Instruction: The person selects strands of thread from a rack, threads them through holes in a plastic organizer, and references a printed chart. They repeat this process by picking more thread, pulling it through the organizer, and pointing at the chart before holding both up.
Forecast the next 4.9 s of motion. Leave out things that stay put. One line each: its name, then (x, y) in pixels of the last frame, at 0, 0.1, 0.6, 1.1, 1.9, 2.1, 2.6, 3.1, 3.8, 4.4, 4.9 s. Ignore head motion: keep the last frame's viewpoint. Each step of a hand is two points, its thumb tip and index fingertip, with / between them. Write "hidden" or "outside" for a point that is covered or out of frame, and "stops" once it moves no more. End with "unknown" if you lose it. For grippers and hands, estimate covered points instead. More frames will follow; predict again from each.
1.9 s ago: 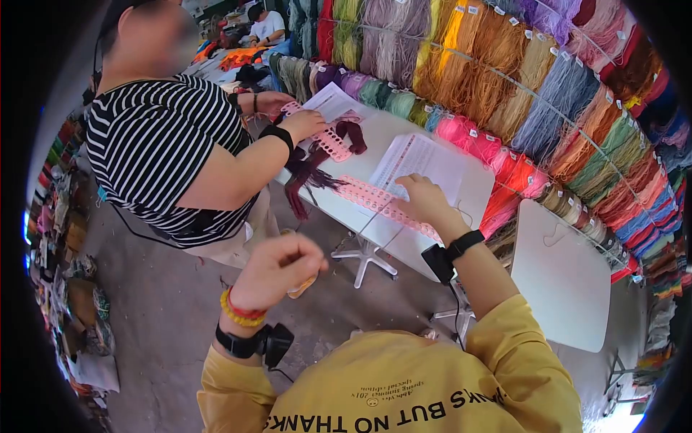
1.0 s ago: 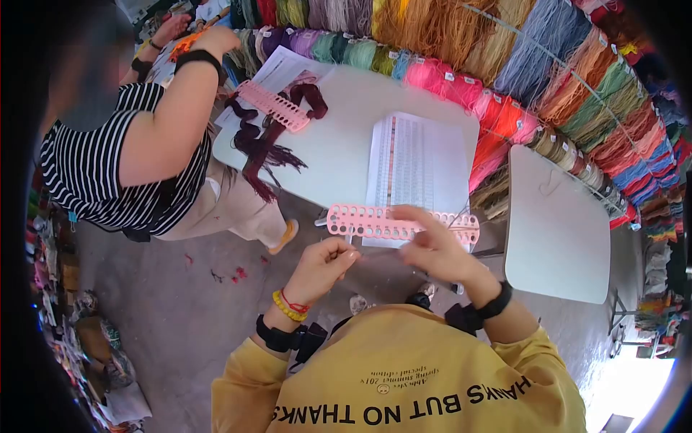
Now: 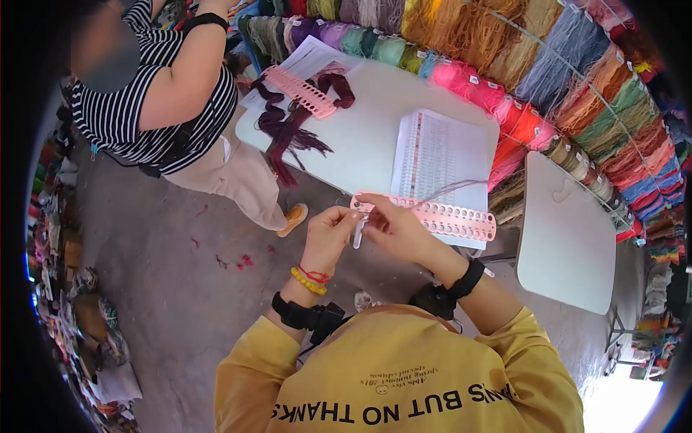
pink plastic thread organizer: (426, 216) (424, 216) (422, 214) (422, 213) (425, 215) (426, 214) (424, 213) (399, 265) (449, 341) (554, 381) (599, 359)
printed paper color chart: (440, 175) (440, 175) (440, 175) (440, 175) (440, 175) (440, 175) (440, 175) (448, 200) (526, 288) (577, 369) (599, 375)
dark mauve thread strand: (422, 201) (417, 196) (425, 194) (424, 194) (283, 205) (296, 220) hidden hidden hidden hidden hidden
left hand: (357, 212)/(362, 217) (351, 213)/(357, 219) (349, 205)/(357, 203) (337, 206)/(343, 205) (205, 213)/(208, 214) (214, 240)/(218, 238) (387, 214)/(394, 221) (375, 255)/(378, 257) (429, 303)/(431, 304) (578, 348)/(576, 349) (618, 339)/(617, 337)
right hand: (367, 235)/(360, 204) (368, 222)/(366, 206) (366, 206)/(370, 201) (366, 206)/(368, 202) (375, 220)/(372, 190) (377, 219)/(375, 191) (475, 204)/(492, 196) (490, 218)/(489, 217) (565, 316)/(562, 314) (589, 392)/(587, 390) (606, 395)/(605, 394)

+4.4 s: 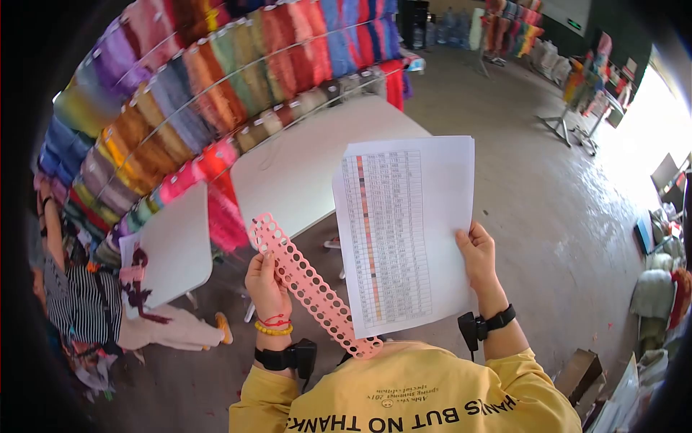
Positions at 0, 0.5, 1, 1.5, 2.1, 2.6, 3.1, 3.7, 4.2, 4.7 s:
pink plastic thread organizer: (314, 290) (426, 190) (489, 164) (505, 168) (505, 172) (498, 157) (474, 99) (467, 69) (461, 64) (450, 100)
printed paper color chart: (407, 234) (496, 185) (530, 169) (535, 166) (534, 165) (526, 152) (504, 106) (486, 73) (472, 63) (446, 77)
left hand: (266, 251)/(271, 253) (399, 159)/(398, 158) (471, 145)/(463, 141) (493, 158)/(483, 151) (494, 162)/(482, 157) (487, 148)/(477, 144) (467, 93)/(460, 91) (462, 66)/(456, 65) (459, 61)/(451, 61) (442, 97)/(432, 99)
right hand: (456, 230)/(453, 230) (534, 187)/(532, 188) (559, 172)/(557, 173) (562, 166)/(560, 168) (559, 164)/(558, 166) (552, 153)/(550, 156) (527, 107)/(526, 110) (503, 73)/(503, 75) (486, 61)/(484, 63) (457, 68)/(454, 70)

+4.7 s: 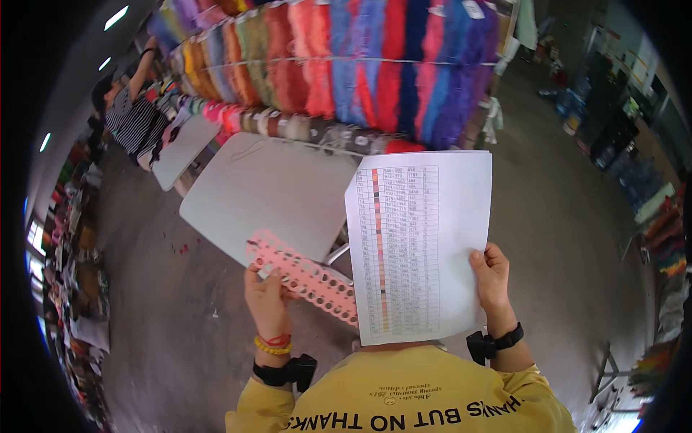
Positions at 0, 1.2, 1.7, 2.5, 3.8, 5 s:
pink plastic thread organizer: (314, 284) (260, 251) (255, 248) (253, 246) (246, 243) (238, 239)
printed paper color chart: (417, 247) (309, 213) (298, 213) stops
left hand: (275, 271)/(266, 258) (223, 255)/(220, 254) (210, 247)/(214, 252) (209, 242)/(211, 247) (207, 242)/(210, 246) (204, 239)/(207, 245)
right hand: (473, 251)/(470, 248) (343, 201)/(344, 203) (337, 195)/(339, 187) (278, 218)/(283, 202) (246, 54)/(249, 55) (269, 24)/(277, 22)

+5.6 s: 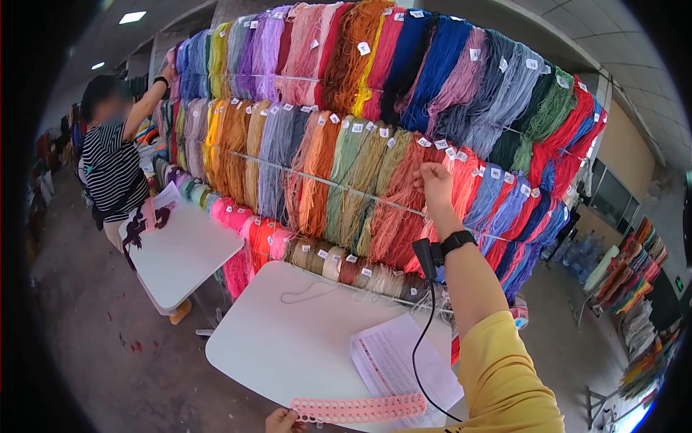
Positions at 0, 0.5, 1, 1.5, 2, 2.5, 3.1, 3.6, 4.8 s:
coral thread strand: hidden hidden hidden (428, 177) (430, 288) (399, 357) (376, 399) (368, 401) (380, 397)
left hand: (294, 411)/(299, 417) (294, 411)/(299, 415) (294, 411)/(299, 417) (295, 411)/(299, 417) (298, 419)/(301, 420) (297, 415)/(300, 415) (302, 423)/(304, 417) (302, 422)/(300, 414) (295, 425)/(298, 422)
right hand: (423, 164)/(419, 166) (420, 166)/(416, 169) (421, 171)/(418, 167) (423, 164)/(425, 165) (454, 321)/(452, 325) (532, 361)/(532, 365) (313, 412)/(311, 410) (306, 424)/(304, 417) (313, 415)/(318, 408)

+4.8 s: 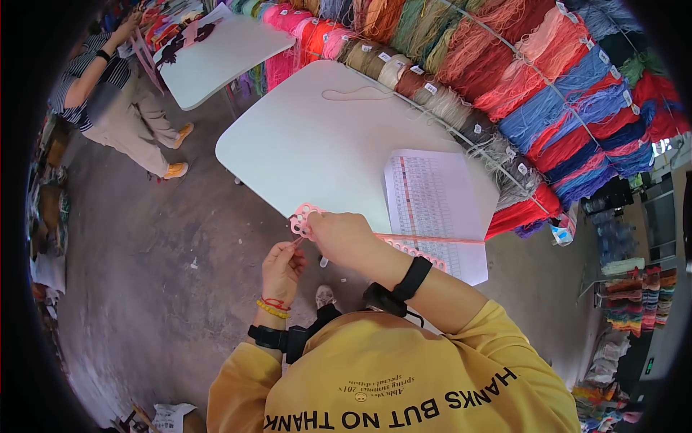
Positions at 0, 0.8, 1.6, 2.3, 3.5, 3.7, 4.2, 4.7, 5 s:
pink plastic thread organizer: (378, 242) (354, 242) (380, 248) (357, 248) (369, 256) stops
coral thread strand: (400, 237) (403, 239) (395, 244) (313, 243) hidden hidden hidden hidden hidden
left hand: (289, 246)/(293, 244) (270, 256)/(280, 255) (256, 268)/(266, 267) (305, 248)/(309, 243) (314, 229)/(316, 231) stops
right hand: (313, 236)/(322, 228) (316, 235)/(325, 227) (329, 245)/(329, 221) (328, 240)/(333, 208) (417, 238)/(424, 206) (418, 235)/(430, 205) (420, 234)/(432, 204) (505, 133)/(502, 124) (553, 17)/(550, 15)

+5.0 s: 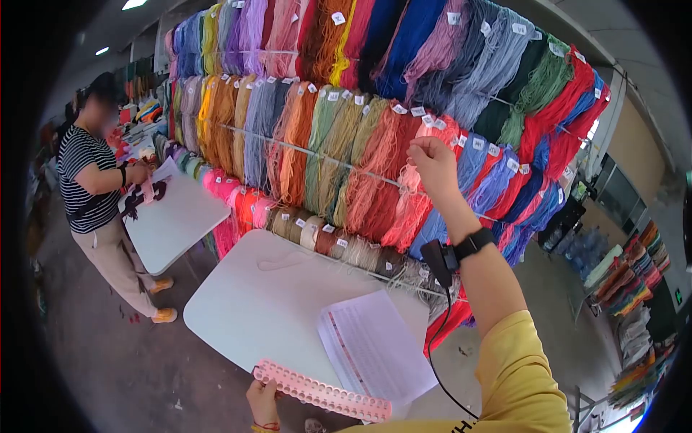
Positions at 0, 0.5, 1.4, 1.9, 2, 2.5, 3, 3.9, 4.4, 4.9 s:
pink plastic thread organizer: (322, 394) (318, 393) (317, 392) (314, 392) (314, 393) (317, 394) (315, 393) (299, 393) (302, 396) (299, 400)
rust-red thread strand: hidden hidden hidden (390, 144) (391, 146) (384, 231) (415, 283) (326, 359) (329, 373) (335, 370)
left hand: (272, 380)/(274, 381) (272, 380)/(273, 374) (271, 380)/(274, 377) (271, 381)/(274, 377) (270, 381)/(274, 377) (270, 383)/(272, 383) (270, 384)/(271, 382) (265, 382)/(269, 379) (233, 398)/(235, 398) (250, 398)/(256, 390)
right hand: (411, 147)/(410, 146) (387, 128)/(391, 126) (388, 126)/(390, 126) (389, 121)/(389, 123) (391, 122)/(390, 123) (395, 300)/(396, 304) (450, 325)/(449, 324) (265, 380)/(266, 376) (272, 381)/(274, 377) (280, 395)/(264, 377)

